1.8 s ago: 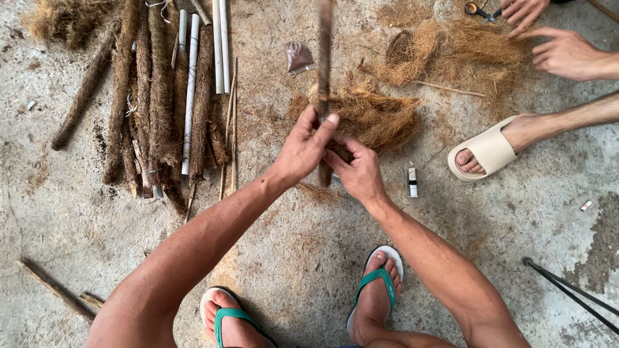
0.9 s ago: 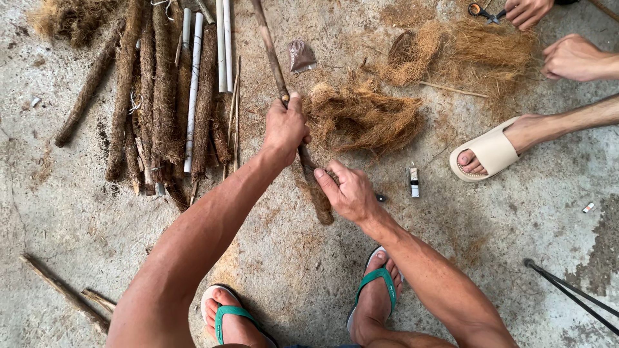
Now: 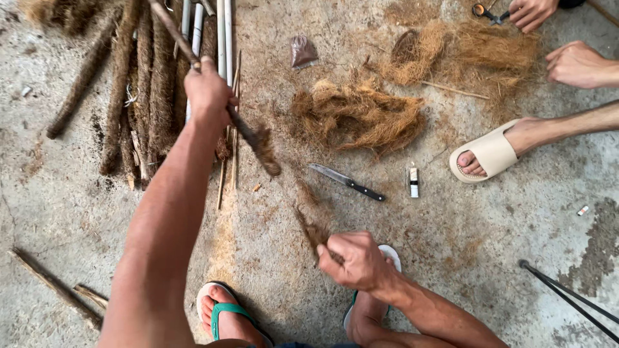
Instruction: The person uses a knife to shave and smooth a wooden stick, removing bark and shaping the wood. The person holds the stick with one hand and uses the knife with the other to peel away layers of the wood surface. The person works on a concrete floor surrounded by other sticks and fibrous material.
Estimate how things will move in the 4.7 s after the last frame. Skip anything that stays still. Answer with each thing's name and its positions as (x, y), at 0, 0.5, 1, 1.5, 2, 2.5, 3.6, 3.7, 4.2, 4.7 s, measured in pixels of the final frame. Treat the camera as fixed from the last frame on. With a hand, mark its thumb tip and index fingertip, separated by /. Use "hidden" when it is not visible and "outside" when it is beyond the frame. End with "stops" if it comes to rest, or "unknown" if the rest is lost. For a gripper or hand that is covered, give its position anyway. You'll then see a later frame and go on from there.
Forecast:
thin dark wooden stick: (213, 85) (246, 95) (271, 98) (255, 104) (224, 95) (273, 94) (263, 100) (264, 100) (290, 105) (255, 108)
strip of fibrous bark: hidden hidden (316, 185) (319, 200) (328, 181) (326, 184) (393, 124) (384, 125) (353, 113) (353, 113)
left hand: (204, 61)/(217, 69) (250, 79)/(255, 88) (274, 90)/(276, 95) (246, 74)/(258, 81) (210, 75)/(225, 83) (250, 65)/(271, 87) (245, 59)/(263, 91) (249, 61)/(268, 93) (277, 66)/(292, 96) (250, 72)/(261, 98)
right hand: (320, 247)/(340, 263) (367, 123)/(379, 124) (308, 174)/(308, 159) (320, 215)/(318, 211) (360, 181)/(360, 174) (335, 154)/(336, 135) (409, 95)/(391, 96) (388, 91)/(397, 71) (313, 169)/(311, 169) (332, 197)/(325, 178)

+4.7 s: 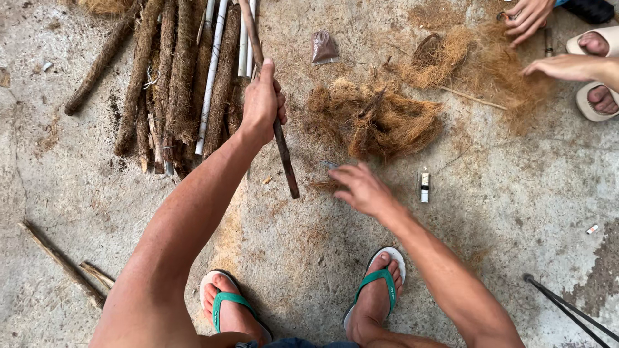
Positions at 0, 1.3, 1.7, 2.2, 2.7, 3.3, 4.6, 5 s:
thin dark wooden stick: (269, 99) (307, 92) (274, 115) (279, 126) (244, 119) (189, 238) (98, 282) (98, 282)
fiber-covered wooden stick: (162, 77) (162, 77) (162, 77) (162, 77) (162, 77) (162, 77) (162, 77) (159, 57)
left hand: (267, 61)/(276, 88) (307, 84)/(307, 81) (243, 50)/(250, 68) (260, 54)/(273, 67) (207, 68)/(215, 73) (155, 199)/(160, 200) (117, 234)/(96, 229) (170, 144)/(161, 135)
right hand: (338, 194)/(333, 175) (337, 179)/(333, 180) (335, 195)/(331, 202) (315, 203)/(309, 210) (359, 186)/(355, 164) (301, 201)/(299, 188) (190, 206)/(191, 199) (243, 157)/(248, 165)

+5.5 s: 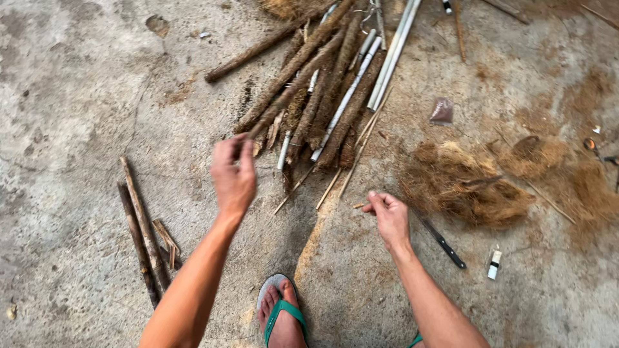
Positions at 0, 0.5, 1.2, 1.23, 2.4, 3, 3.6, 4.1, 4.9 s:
fiber-covered wooden stick: (293, 89) (231, 125) (393, 118) (395, 118) (468, 144) (481, 160) (471, 152) (490, 125) (455, 139)
black-handled knife: (439, 239) (434, 227) (435, 237) (437, 238) (536, 147) (566, 173) (503, 183) (497, 190) (453, 193)
left hand: (250, 143)/(249, 140) (144, 137)/(153, 133) (426, 51)/(409, 70) (432, 50)/(415, 68) (554, 115)/(544, 113) (572, 139)/(552, 135) (549, 120)/(539, 113) (557, 138)/(556, 123) (519, 138)/(520, 126)
right hand: (371, 196)/(367, 201) (443, 237)/(451, 234) (436, 244)/(446, 234) (438, 243)/(446, 234) (479, 167)/(488, 147) (504, 172)/(504, 167) (493, 210)/(507, 177) (484, 226)/(500, 188) (452, 222)/(461, 187)

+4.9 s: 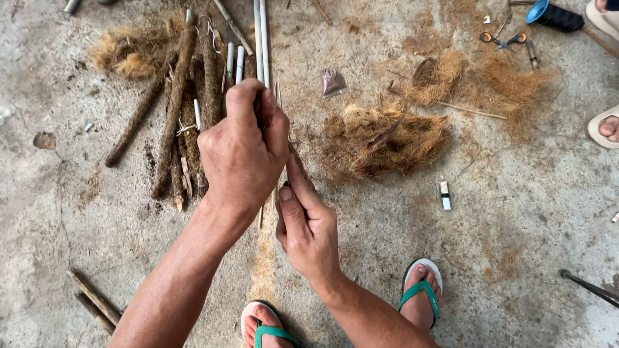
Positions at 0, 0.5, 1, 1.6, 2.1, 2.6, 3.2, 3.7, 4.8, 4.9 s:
fiber-covered wooden stick: (266, 116) (291, 120) (293, 144) (290, 130) (287, 134) (286, 125) (272, 114) (270, 117) (301, 148) (300, 137)
black-handled knife: (283, 164) (296, 166) (310, 145) (300, 134) (316, 179) (314, 136) (315, 175) (316, 175) (321, 197) (326, 194)
left hand: (272, 97)/(259, 89) (303, 84)/(283, 95) (298, 56)/(282, 65) (292, 44)/(281, 45) (294, 43)/(279, 42) (285, 40)/(270, 25) (245, 51)/(237, 35) (247, 53)/(243, 55) (295, 69)/(286, 73) (289, 62)/(281, 63)
right hand: (284, 192)/(286, 156) (296, 182)/(295, 148) (317, 152)/(311, 122) (300, 152)/(296, 134) (316, 188)/(314, 190) (316, 172)/(313, 170) (308, 188)/(309, 193) (308, 186)/(306, 190) (320, 201)/(324, 207) (324, 205)/(325, 211)

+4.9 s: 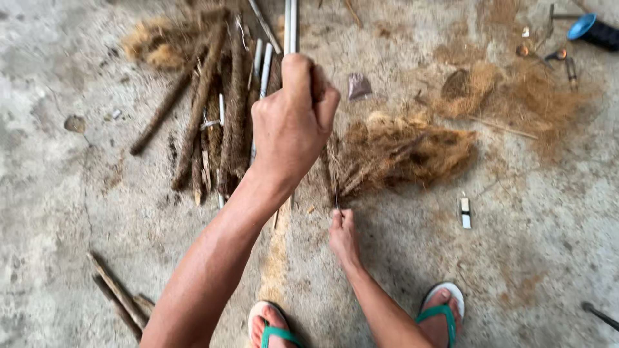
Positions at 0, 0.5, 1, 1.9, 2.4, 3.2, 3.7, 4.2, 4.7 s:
fiber-covered wooden stick: (322, 155) (282, 125) (256, 134) (243, 148) (226, 148) (208, 152) (205, 156) (239, 145) (297, 138)
black-handled knife: (338, 198) (339, 197) (322, 196) (322, 195) (323, 193) (325, 208) (336, 207) (349, 175) (326, 161)
left hand: (315, 80)/(307, 80) (231, 51)/(247, 55) (170, 57)/(192, 74) (148, 76)/(167, 74) (111, 88)/(127, 86) (74, 103)/(108, 119) (81, 110)/(107, 130) (135, 57)/(154, 95) (276, 96)/(287, 121)
right hand: (335, 210)/(336, 215) (336, 214)/(335, 214) (321, 213)/(322, 214) (322, 206)/(321, 211) (326, 208)/(327, 211) (327, 224)/(329, 228) (343, 219)/(343, 225) (360, 193)/(358, 197) (332, 201)/(329, 183)

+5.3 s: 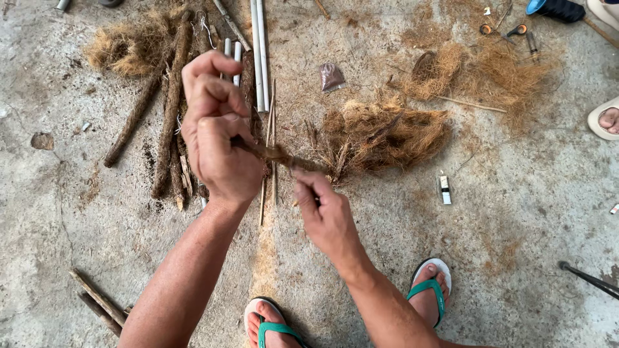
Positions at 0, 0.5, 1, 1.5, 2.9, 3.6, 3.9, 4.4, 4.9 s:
fiber-covered wooden stick: (276, 156) (267, 153) (258, 155) (293, 126) (246, 119) (244, 120) (238, 119) (228, 115) (233, 116)
black-handled knife: (295, 174) (294, 181) (304, 183) (341, 175) (323, 174) (332, 174) (341, 169) (330, 174) (323, 165)
left hand: (229, 123)/(234, 115) (229, 123)/(242, 127) (198, 122)/(215, 133) (259, 70)/(272, 86) (162, 57)/(183, 78) (162, 55)/(183, 77) (151, 59)/(170, 74) (99, 35)/(136, 39) (112, 42)/(166, 60)
right hand: (296, 192)/(291, 182) (301, 193)/(295, 186) (300, 191)/(300, 187) (345, 184)/(341, 188) (318, 178)/(316, 178) (330, 185)/(329, 188) (340, 172)/(339, 175) (327, 181)/(323, 185) (324, 179)/(323, 183)

